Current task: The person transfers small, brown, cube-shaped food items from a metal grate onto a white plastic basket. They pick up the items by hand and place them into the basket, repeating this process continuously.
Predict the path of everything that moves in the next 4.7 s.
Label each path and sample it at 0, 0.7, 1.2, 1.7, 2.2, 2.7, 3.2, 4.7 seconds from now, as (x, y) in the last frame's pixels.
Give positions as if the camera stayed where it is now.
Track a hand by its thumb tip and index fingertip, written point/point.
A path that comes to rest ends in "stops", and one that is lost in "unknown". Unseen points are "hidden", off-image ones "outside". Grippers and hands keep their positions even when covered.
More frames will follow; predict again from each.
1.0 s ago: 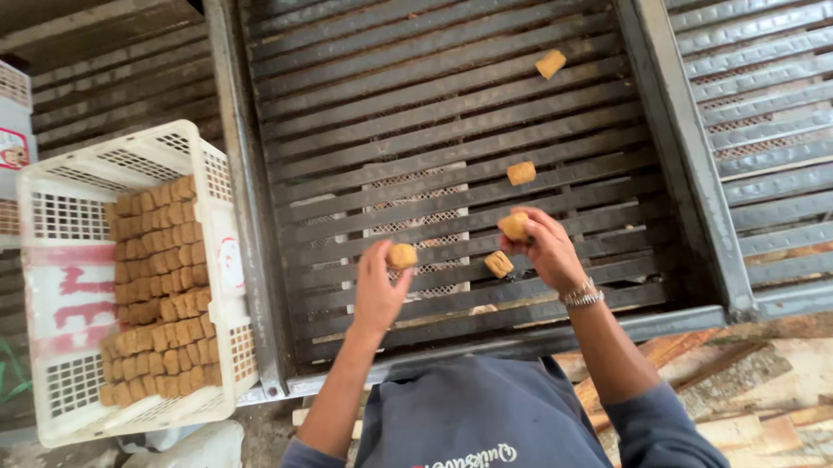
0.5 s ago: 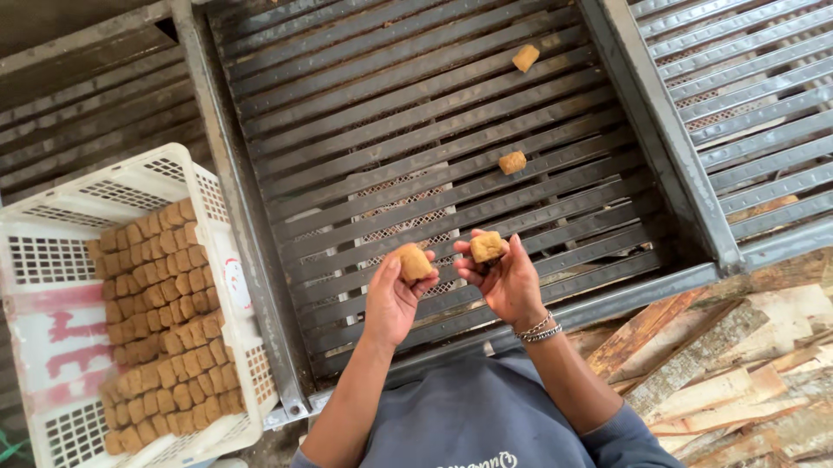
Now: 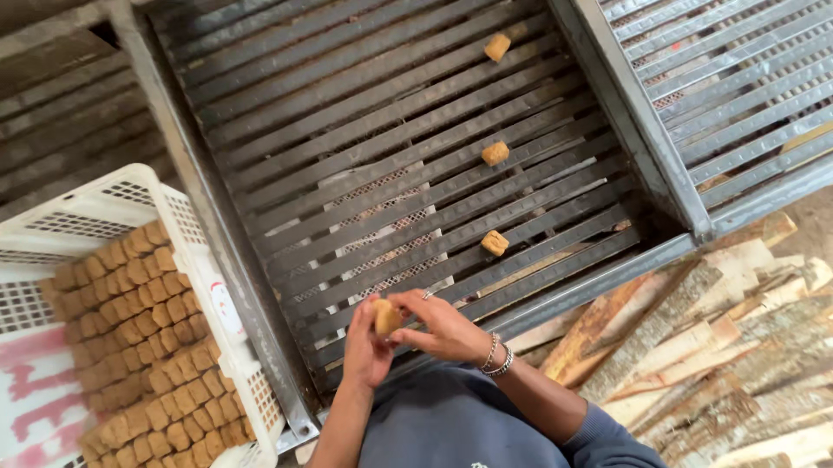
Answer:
brown fried tofu cube: (381, 312) (356, 312) (351, 323) (334, 323) (270, 377) (72, 390) hidden hidden
brown fried tofu cube: (388, 321) (364, 326) (360, 339) (344, 344) (287, 403) (99, 385) hidden hidden
brown fried tofu cube: (495, 242) (492, 165) (506, 158) (519, 151) (416, 268) (431, 301) (576, 340) (774, 290)
left hand: (368, 309)/(374, 298) (351, 309)/(354, 301) (345, 321)/(346, 309) (303, 335)/(326, 310) (266, 413)/(266, 357) (90, 428)/(135, 389) outside/(253, 442) (818, 301)/(805, 248)
right hand: (402, 335)/(397, 299) (487, 168)/(483, 142) unknown

